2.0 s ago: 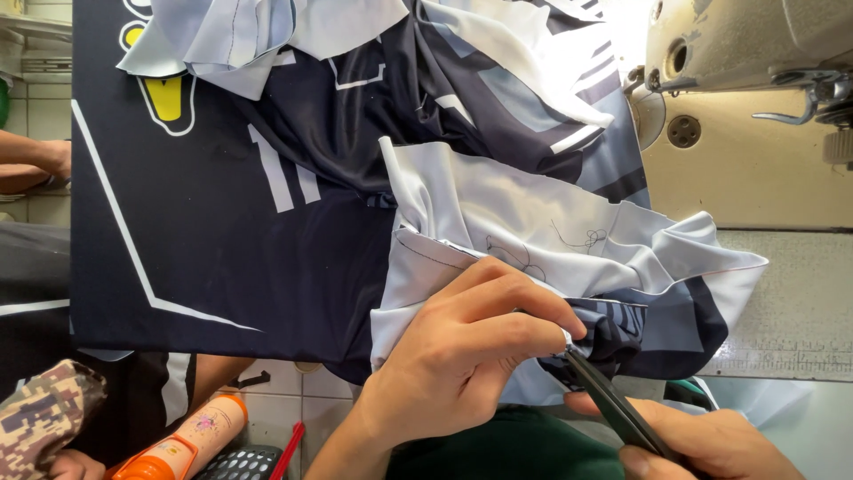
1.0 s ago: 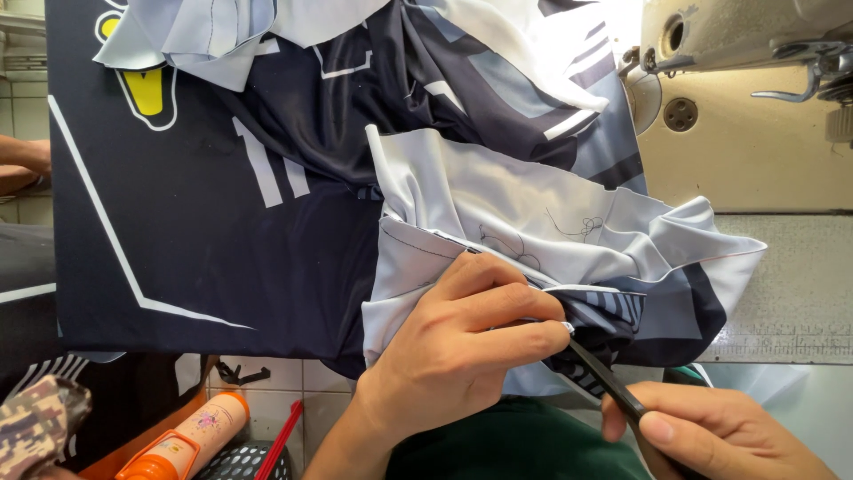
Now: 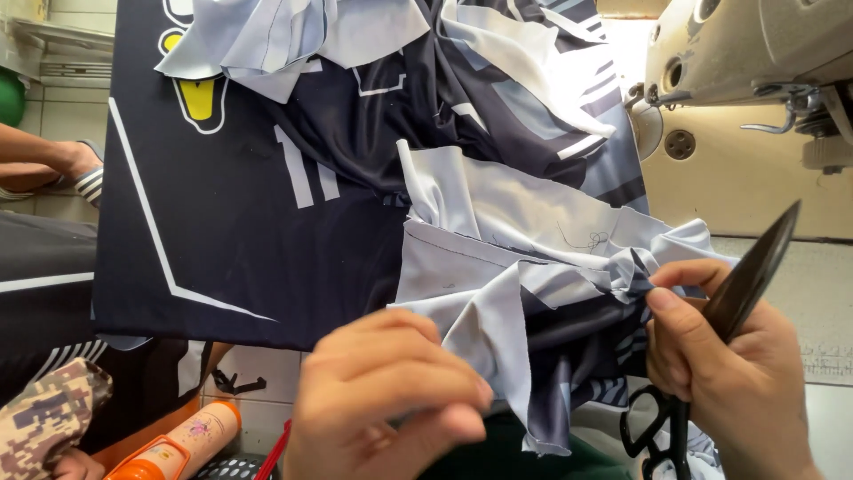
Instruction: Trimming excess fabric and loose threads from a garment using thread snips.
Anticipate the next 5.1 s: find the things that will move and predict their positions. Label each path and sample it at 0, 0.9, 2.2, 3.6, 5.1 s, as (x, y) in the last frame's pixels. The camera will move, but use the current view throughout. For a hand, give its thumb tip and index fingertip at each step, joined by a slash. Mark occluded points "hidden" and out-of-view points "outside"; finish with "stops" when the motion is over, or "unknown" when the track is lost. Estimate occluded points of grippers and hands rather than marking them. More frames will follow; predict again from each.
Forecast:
black scissors: (720, 320) (639, 390) (607, 376) (656, 360) (605, 390)
navy and white inside-out garment: (546, 273) (566, 259) (561, 261) (560, 265) (552, 262)
left hand: (482, 420)/(484, 403) (548, 290)/(559, 312) (562, 309)/(554, 318) (597, 355)/(591, 342) (557, 323)/(578, 309)
right hand: (656, 294)/(646, 292) (605, 389)/(550, 351) (615, 374)/(541, 350) (623, 372)/(578, 315) (597, 404)/(541, 370)

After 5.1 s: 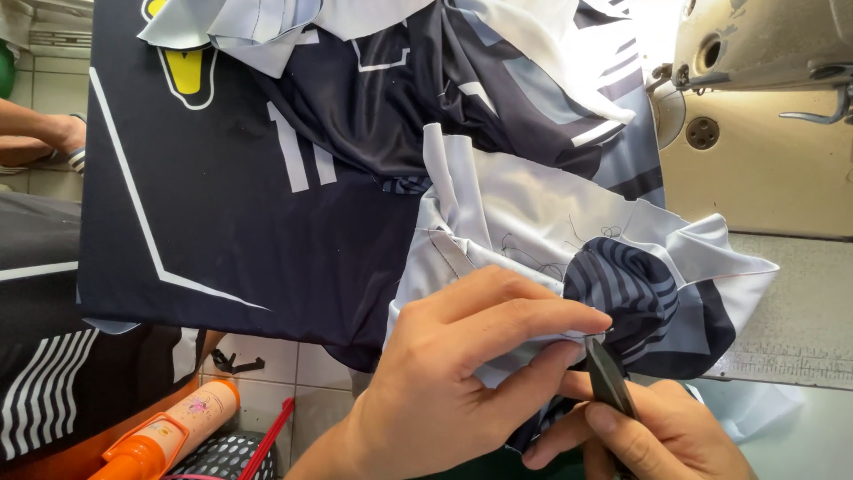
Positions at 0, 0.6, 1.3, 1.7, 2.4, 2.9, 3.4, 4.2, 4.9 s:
black scissors: (613, 397) (616, 400) (688, 409) (612, 404) (612, 395) (625, 392) (608, 392) (688, 400) (701, 382)
navy and white inside-out garment: (566, 267) (569, 272) (571, 271) (577, 270) (575, 269) (575, 268) (576, 268) (572, 266) (584, 263)
left hand: (569, 334)/(595, 321) (574, 332)/(605, 327) (568, 336)/(597, 317) (584, 329)/(603, 306) (585, 329)/(613, 310) (582, 323)/(605, 303) (572, 324)/(607, 294) (587, 336)/(615, 308) (604, 333)/(596, 338)
right hand: (603, 412)/(545, 373) (608, 413)/(549, 373) (693, 379)/(606, 407) (590, 411)/(538, 406) (586, 402)/(541, 406) (597, 398)/(550, 407) (579, 400)/(558, 440) (624, 382)/(606, 323) (624, 352)/(609, 343)

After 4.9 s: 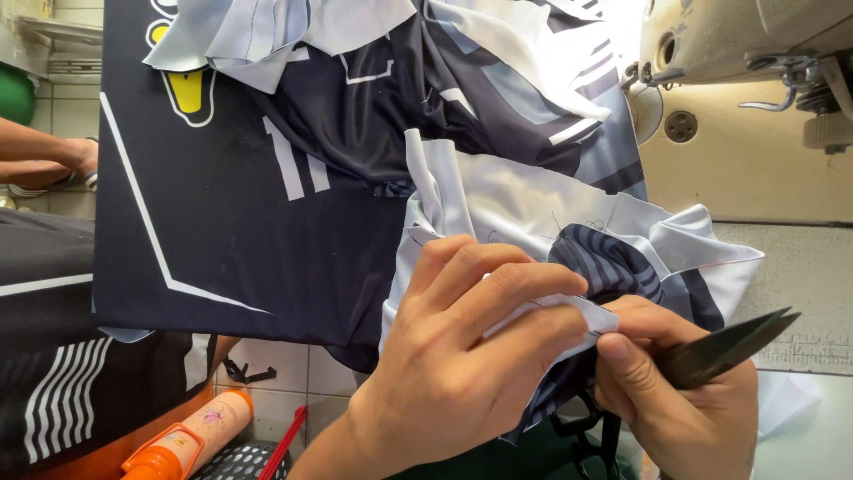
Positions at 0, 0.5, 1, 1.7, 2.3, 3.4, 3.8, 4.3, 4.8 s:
black scissors: (684, 365) (678, 362) (687, 355) (693, 357) (699, 358) (663, 405) (662, 407) (686, 437) (678, 364)
navy and white inside-out garment: (562, 253) (569, 256) (575, 261) (573, 257) (560, 287) (571, 272) (557, 280) (554, 290) (564, 287)
left hand: (571, 315)/(569, 322) (573, 338)/(617, 359) (570, 342)/(598, 350) (586, 325)/(593, 338) (344, 192)/(402, 165) (545, 361)/(583, 342) (546, 365)/(552, 368) (388, 245)/(400, 257) (510, 323)/(484, 315)
right hand: (609, 340)/(596, 332) (600, 350)/(584, 342) (618, 340)/(603, 325) (617, 334)/(599, 329) (638, 360)/(608, 361) (575, 373)/(602, 391) (555, 365)/(618, 372) (599, 413)/(600, 394) (611, 335)/(572, 304)

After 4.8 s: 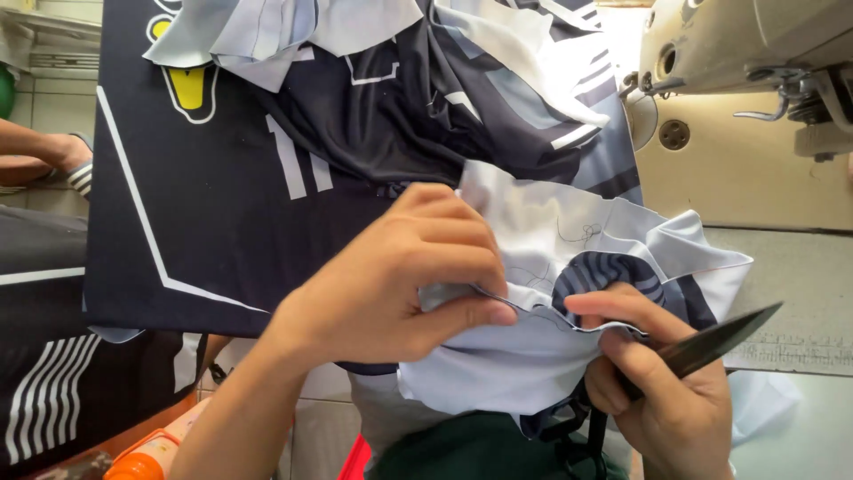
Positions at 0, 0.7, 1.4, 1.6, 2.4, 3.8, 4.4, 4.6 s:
black scissors: (673, 363) (664, 339) (668, 336) (669, 336) (694, 337) (665, 388) (682, 386) (688, 355)
navy and white inside-out garment: (566, 287) (577, 274) (590, 269) (586, 275) (582, 293) (584, 285) (583, 293) (568, 294)
left hand: (518, 320)/(492, 312) (556, 285)/(567, 304) (593, 335)/(591, 291) (545, 268)/(560, 306) (547, 298)/(495, 279) (542, 306)/(569, 326) (492, 303)/(531, 321) (343, 151)/(373, 172)
right hand: (609, 335)/(571, 304) (601, 319)/(580, 325) (588, 324)/(568, 304) (591, 320)/(566, 312) (623, 322)/(594, 330) (565, 355)/(595, 363) (575, 346)/(585, 353) (593, 344)/(601, 330)

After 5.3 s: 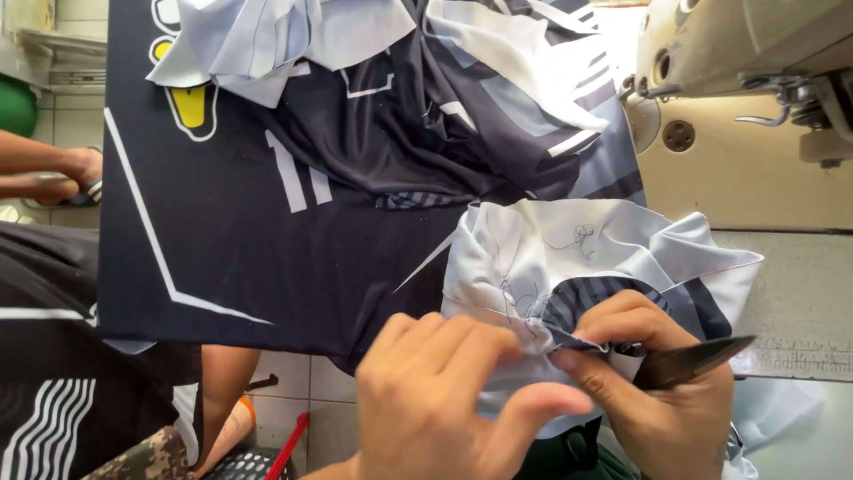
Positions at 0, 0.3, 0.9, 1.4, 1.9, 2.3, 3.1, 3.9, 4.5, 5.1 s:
black scissors: (666, 369) (664, 370) (664, 376) (670, 345) (618, 393) (586, 423) (579, 403) (577, 404) (644, 368) (641, 352)
left hand: (579, 387)/(509, 363) (532, 358)/(520, 364) (529, 356)/(516, 355) (535, 379)/(514, 386) (524, 363)/(510, 378) (518, 354)/(516, 377) (510, 331)/(533, 367) (518, 340)/(531, 370) (530, 361)/(523, 354) (532, 375)/(512, 390)
right hand: (558, 353)/(582, 349) (563, 355)/(585, 356) (560, 359)/(545, 346) (607, 343)/(582, 320) unknown

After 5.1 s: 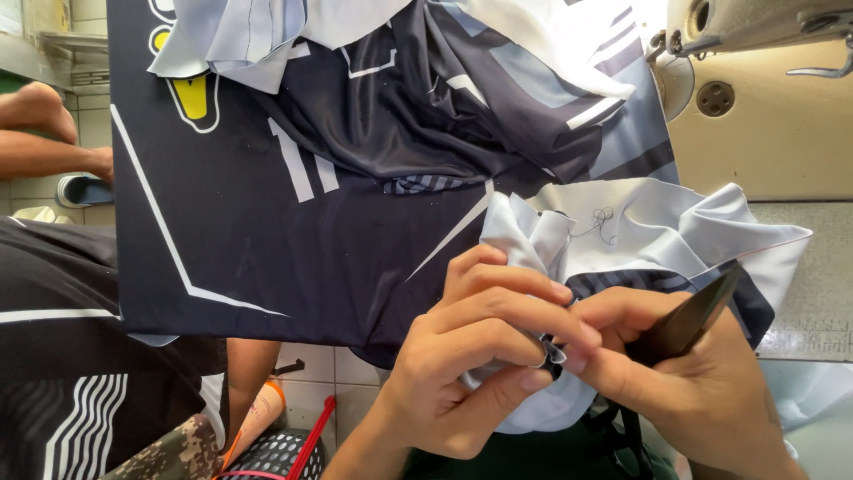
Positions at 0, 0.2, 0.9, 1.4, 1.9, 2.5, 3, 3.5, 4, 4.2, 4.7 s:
black scissors: (666, 337) (670, 344) (605, 406) (613, 404) (593, 386) (690, 373) (671, 361) (666, 387) (612, 426) (611, 422) (616, 415)
left hand: (546, 368)/(524, 382) (537, 356)/(527, 372) (536, 339)/(541, 366) (530, 327)/(554, 356) (522, 324)/(539, 369) (538, 346)/(531, 358) (541, 349)/(528, 367) (536, 352)/(533, 380) (537, 342)/(539, 376) (543, 341)/(542, 382) (541, 336)/(554, 376)
right hand: (567, 351)/(565, 351) (587, 360)/(589, 348) (577, 423)/(592, 460) (587, 413)/(537, 417) (600, 389)/(621, 467) (589, 383)/(587, 363) (567, 358)/(568, 354) (622, 409)/(601, 383) (585, 437)/(590, 453) (582, 435)/(564, 445) (587, 424)/(539, 419)

